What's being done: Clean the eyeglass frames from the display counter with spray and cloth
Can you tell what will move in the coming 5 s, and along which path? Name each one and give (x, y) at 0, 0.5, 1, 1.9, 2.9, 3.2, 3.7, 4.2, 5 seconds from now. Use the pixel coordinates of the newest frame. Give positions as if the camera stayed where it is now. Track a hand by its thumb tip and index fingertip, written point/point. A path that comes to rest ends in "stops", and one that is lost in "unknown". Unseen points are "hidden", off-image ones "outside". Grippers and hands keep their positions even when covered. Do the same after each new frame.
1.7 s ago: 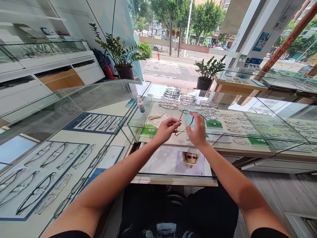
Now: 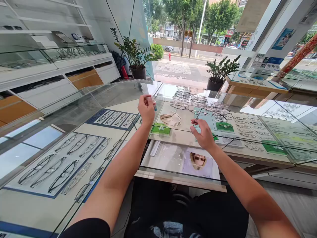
thin black-framed eyeglasses: (196, 120) (196, 120) (196, 120) (192, 125) (198, 120) (198, 119) (197, 120) (197, 121) (204, 116)
small spray bottle: (154, 104) (161, 108) (168, 111) (181, 123) (165, 107) (161, 103) (150, 103) stops
right hand: (191, 126)/(190, 122) (191, 125)/(189, 122) (192, 124)/(189, 120) (191, 127)/(186, 132) (198, 121)/(191, 122) (198, 121)/(191, 122) (197, 121)/(191, 123) (197, 122)/(190, 123) (205, 118)/(198, 120)

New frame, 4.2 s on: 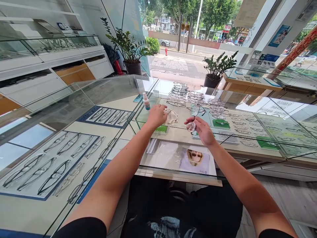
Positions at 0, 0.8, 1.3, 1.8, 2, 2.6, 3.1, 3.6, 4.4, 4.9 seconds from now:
thin black-framed eyeglasses: (194, 118) (201, 113) (202, 113) (199, 116) (200, 116) (203, 114) (200, 115) (197, 117) stops
beige cleaning cloth: (171, 116) (170, 112) (189, 121) (188, 126) (189, 125) (190, 121) (188, 126) (190, 130) stops
left hand: (166, 113)/(167, 109) (166, 103)/(165, 105) (188, 113)/(182, 116) (191, 115)/(184, 120) (191, 116)/(183, 122) (187, 111)/(181, 117) (189, 113)/(182, 117) (193, 119)/(186, 122) (197, 125)/(194, 126) (199, 129)/(194, 129)
right hand: (194, 120)/(187, 121) (203, 115)/(195, 118) (201, 114)/(193, 116) (198, 116)/(191, 119) (201, 115)/(192, 118) (205, 112)/(197, 114) (200, 114)/(193, 117) (197, 115)/(190, 119) stops

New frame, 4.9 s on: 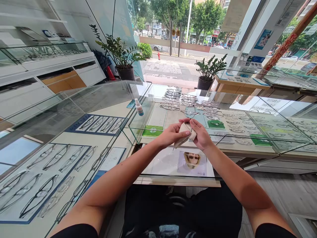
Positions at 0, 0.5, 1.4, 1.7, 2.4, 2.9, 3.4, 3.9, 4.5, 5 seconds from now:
thin black-framed eyeglasses: (190, 122) (187, 121) (183, 118) (185, 120) (187, 122) stops
beige cleaning cloth: (184, 134) (183, 131) (179, 126) (180, 130) (183, 132) (184, 131) (186, 132) (184, 134) stops
left hand: (193, 132)/(189, 133) (191, 125)/(188, 128) (187, 122)/(182, 125) (184, 119)/(184, 127) (188, 124)/(189, 126) (193, 132)/(191, 128) (189, 126)/(192, 127) (187, 123)/(188, 131) (187, 123)/(183, 132) (191, 129)/(185, 131)

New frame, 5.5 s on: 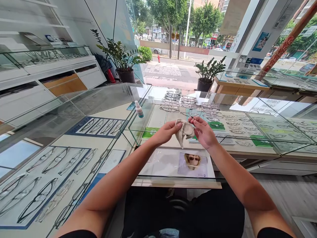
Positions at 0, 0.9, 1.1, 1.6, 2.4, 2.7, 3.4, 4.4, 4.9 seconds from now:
thin black-framed eyeglasses: (191, 123) (185, 128) (184, 128) (184, 128) (184, 128) (183, 130) (183, 130) (182, 126) (188, 119)
beige cleaning cloth: (183, 132) (177, 128) (178, 130) (179, 128) (179, 129) (178, 136) (177, 136) (177, 131) (181, 127)
left hand: (184, 123)/(183, 130) (181, 123)/(182, 126) (184, 128)/(183, 125) (187, 129)/(183, 123) (185, 128)/(184, 123) (184, 122)/(178, 127) (184, 122)/(179, 127) (174, 112)/(175, 122) (174, 112)/(180, 120)
right hand: (194, 121)/(193, 122) (185, 130)/(186, 133) (185, 130)/(187, 133) (184, 130)/(183, 130) (186, 128)/(187, 132) (182, 132)/(184, 136) (181, 133)/(180, 135) (182, 126)/(182, 128) (190, 121)/(189, 123)

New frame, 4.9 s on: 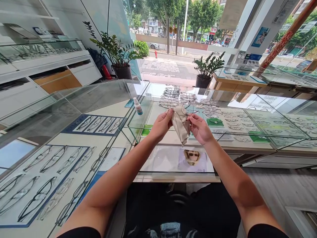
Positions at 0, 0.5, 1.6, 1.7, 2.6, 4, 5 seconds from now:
thin black-framed eyeglasses: (188, 116) (188, 116) (183, 120) (182, 121) (200, 111) (188, 103) (194, 62)
beige cleaning cloth: (181, 124) (180, 126) (176, 115) (178, 115) hidden hidden (138, 120)
left hand: (174, 109)/(180, 117) (176, 109)/(183, 117) (171, 107)/(177, 108) (174, 109)/(180, 111) unknown
right hand: (190, 117)/(189, 120) (192, 115)/(191, 117) (183, 122)/(182, 125) (182, 123)/(181, 125) (201, 109)/(199, 112) (200, 108)/(199, 99) (206, 83)/(220, 51)

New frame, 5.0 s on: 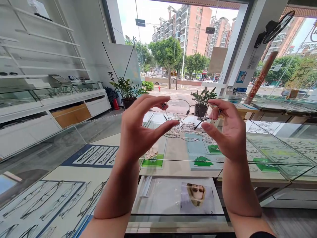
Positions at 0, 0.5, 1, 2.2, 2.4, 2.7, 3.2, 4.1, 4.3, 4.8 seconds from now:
thin black-framed eyeglasses: (192, 110) (193, 114) (194, 116) (198, 113) (200, 111) (199, 110) (198, 114) (188, 113) (189, 112) (190, 108)
left hand: (183, 123)/(170, 101) (183, 126)/(172, 104) (187, 129)/(175, 106) (191, 127)/(182, 102) (192, 124)/(184, 102) (187, 122)/(182, 102) (188, 129)/(183, 107) (186, 124)/(178, 107) (185, 124)/(178, 104) (182, 118)/(176, 97)
right hand: (201, 123)/(208, 103) (209, 128)/(216, 107) (212, 132)/(217, 109) (214, 125)/(219, 103) stops

